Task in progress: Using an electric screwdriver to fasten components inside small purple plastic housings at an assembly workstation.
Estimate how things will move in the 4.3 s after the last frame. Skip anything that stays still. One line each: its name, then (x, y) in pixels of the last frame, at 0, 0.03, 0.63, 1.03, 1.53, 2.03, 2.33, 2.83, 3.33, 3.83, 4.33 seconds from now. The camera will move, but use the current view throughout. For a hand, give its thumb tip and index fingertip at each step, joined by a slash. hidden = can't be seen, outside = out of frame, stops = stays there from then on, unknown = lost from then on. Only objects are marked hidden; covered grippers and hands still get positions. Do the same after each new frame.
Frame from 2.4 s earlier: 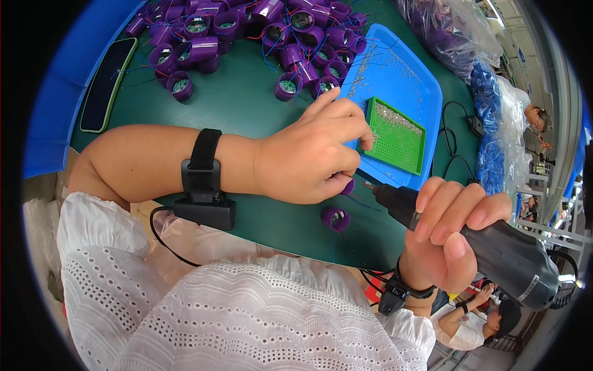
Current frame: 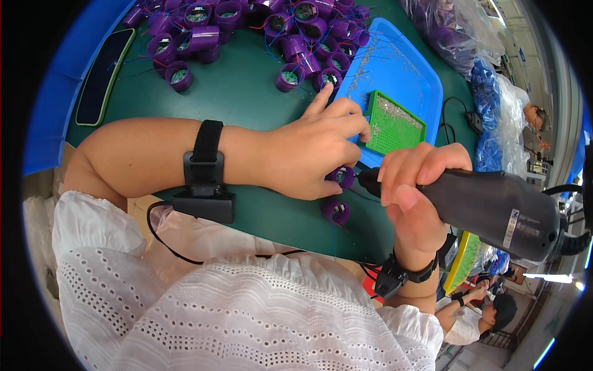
dark grey electric screwdriver: (468, 204) (469, 202) (510, 217) (496, 163) (491, 159) (504, 187) (492, 228) (471, 219) (472, 204) (472, 198) (519, 215)
purple housing with circuit board: (340, 177) (340, 177) (338, 175) (337, 175) (336, 177) (338, 179) (340, 178) (339, 179) (340, 179) (341, 178) (339, 209)
left hand: (329, 185)/(339, 167) (330, 184)/(339, 166) (325, 185)/(338, 167) (327, 187)/(339, 167) (327, 195)/(331, 163) (326, 193)/(334, 169) (328, 189)/(335, 167) (327, 189)/(336, 168) (329, 188)/(339, 166) (331, 187)/(338, 167) (340, 134)/(358, 106)
right hand: (396, 187)/(428, 173) (397, 186)/(429, 171) (487, 204)/(507, 181) (467, 140)/(484, 130) (462, 136)/(477, 126) (488, 172)/(504, 154) (469, 230)/(490, 199) (414, 206)/(447, 186) (399, 192)/(431, 174) (408, 186)/(435, 168) (506, 207)/(523, 187)

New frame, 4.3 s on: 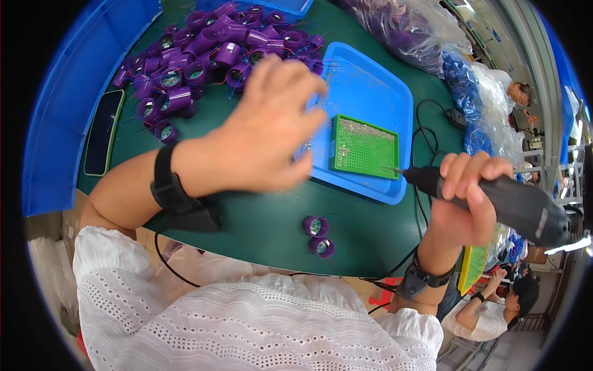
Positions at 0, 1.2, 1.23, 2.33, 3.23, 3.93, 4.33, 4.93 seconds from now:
dark grey electric screwdriver: (491, 198) (461, 155) (459, 154) (434, 207) (421, 208) (420, 192) (427, 205) (463, 166)
left hand: (302, 162)/(313, 135) (301, 215)/(306, 193) (301, 215)/(306, 193) (305, 208)/(314, 190) unknown
right hand: (472, 194)/(490, 168) (420, 142)/(434, 123) (420, 141)/(433, 122) (407, 216)/(430, 184) (379, 210)/(405, 185) (351, 196)/(376, 174) (365, 209)/(391, 182) (436, 152)/(451, 132)

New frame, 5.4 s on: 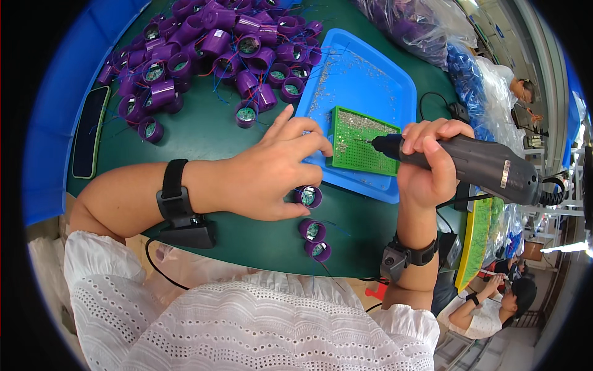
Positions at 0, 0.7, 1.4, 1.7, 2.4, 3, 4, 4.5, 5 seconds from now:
dark grey electric screwdriver: (461, 162) (467, 173) (462, 188) (460, 190) (469, 225) (430, 220) (435, 184) (522, 232) (435, 154)
purple housing with circuit board: (318, 249) (318, 249) (318, 249) (318, 249) (318, 249) (318, 249) (318, 249) (318, 249) (309, 205)
purple housing with circuit board: (312, 231) (312, 231) (312, 231) (312, 231) (312, 231) (312, 231) (312, 231) (312, 231) (299, 199)
purple housing with circuit board: (309, 197) (307, 197) (307, 197) (307, 197) (307, 197) (309, 195) (313, 193) (313, 193) (302, 184)
left hand: (298, 210)/(303, 188) (314, 185)/(322, 161) (315, 171)/(312, 168) (315, 173)/(312, 170) (294, 204)/(320, 178) (301, 204)/(308, 187) (304, 204)/(310, 186) (295, 201)/(335, 178) (307, 214)/(317, 191)
right hand: (432, 143)/(449, 125) (470, 163)/(478, 140) (470, 186)/(478, 153) (467, 187)/(476, 154) (463, 227)/(484, 191) (369, 212)/(403, 186) (347, 197)/(373, 164) (484, 228)/(498, 197) (440, 144)/(439, 138)

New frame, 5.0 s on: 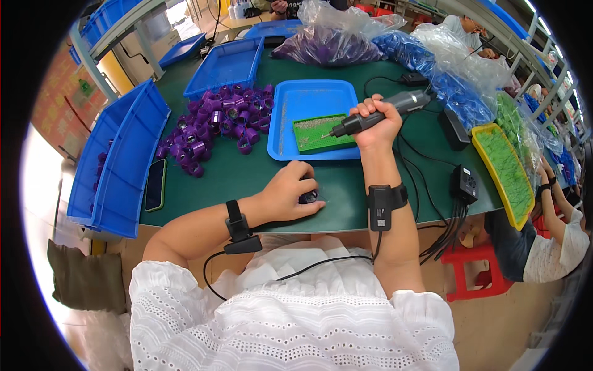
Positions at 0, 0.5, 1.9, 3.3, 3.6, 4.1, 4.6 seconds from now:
dark grey electric screwdriver: (382, 112) (393, 134) (416, 147) (415, 144) (410, 150) (413, 148) (417, 150)
purple housing with circuit board: (312, 198) (137, 114) hidden hidden hidden hidden hidden
purple housing with circuit board: (305, 197) (136, 117) hidden hidden hidden hidden hidden
purple housing with circuit board: (302, 185) (131, 113) hidden hidden hidden hidden hidden
purple housing with circuit board: hidden hidden hidden (260, 170) (291, 185) (289, 187) (299, 190)
purple housing with circuit board: hidden hidden hidden (246, 177) (276, 194) (277, 192) (288, 195)
left hand: (318, 208)/(316, 187) (154, 105)/(142, 113) (221, 169)/(213, 156) (262, 180)/(255, 165) (285, 202)/(284, 178) (296, 197)/(289, 176) (301, 203)/(303, 175)
right hand: (378, 103)/(377, 100) (399, 121)/(396, 117) (391, 144)/(397, 132) (391, 142)/(396, 132) (400, 144)/(403, 135) (396, 146)/(399, 137) (405, 145)/(407, 135)

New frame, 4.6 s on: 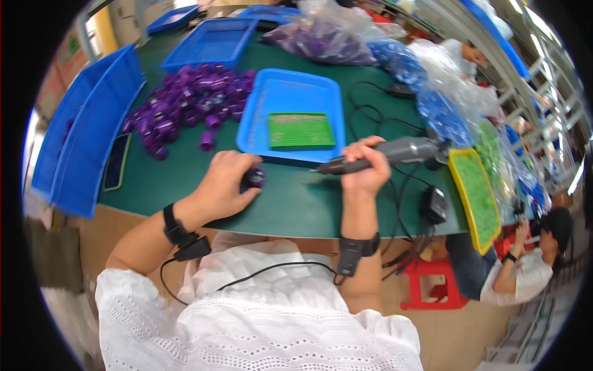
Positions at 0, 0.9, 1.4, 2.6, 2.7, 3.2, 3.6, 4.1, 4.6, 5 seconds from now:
dark grey electric screwdriver: (378, 157) (381, 162) (383, 163) (371, 123) (370, 123) (367, 124) (370, 123) (370, 124) (371, 126) (378, 127)
purple housing with circuit board: (255, 177) (276, 183) stops
purple housing with circuit board: (244, 181) (257, 189) stops
left hand: (254, 190)/(259, 163) (264, 206)/(271, 165) (258, 364)/outside (279, 143)/(278, 135) (279, 143)/(278, 135) (278, 150)/(278, 145) (282, 152)/(283, 150) (282, 152)/(285, 150) (276, 149)/(281, 144) (275, 144)/(283, 137)
right hand: (366, 149)/(371, 140) (379, 153)/(382, 147) (385, 153)/(387, 147) (376, 113)/(377, 104) stops

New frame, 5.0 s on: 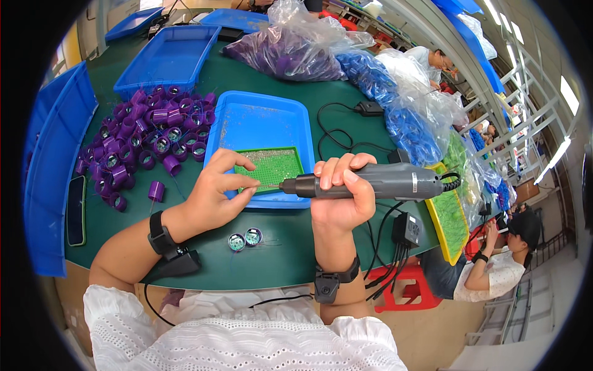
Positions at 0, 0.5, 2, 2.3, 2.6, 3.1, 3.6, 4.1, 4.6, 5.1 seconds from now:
dark grey electric screwdriver: (366, 183) (361, 185) (369, 183) (367, 178) (362, 171) (366, 177) (362, 183) (322, 203) (308, 202) (297, 207)
purple housing with circuit board: (253, 237) (253, 237) (253, 237) (253, 237) (253, 237) (256, 235) (251, 223) (251, 228) (251, 226) hidden
purple housing with circuit board: (236, 242) (236, 242) (236, 242) (237, 239) (213, 222) hidden hidden hidden hidden hidden
left hand: (247, 190)/(256, 184) (249, 193)/(254, 189) (225, 224)/(244, 201) (237, 258)/(236, 226) (213, 237)/(218, 212) (256, 250)/(251, 232) (248, 234)/(247, 218) stops
right hand: (351, 176)/(359, 161) (339, 180)/(349, 166) (345, 173)/(358, 161) (361, 167)/(367, 153) (360, 160)/(363, 147) (355, 169)/(362, 154) (368, 180)/(370, 155) (303, 215)/(310, 185) (287, 215)/(294, 187) (265, 220)/(278, 195)

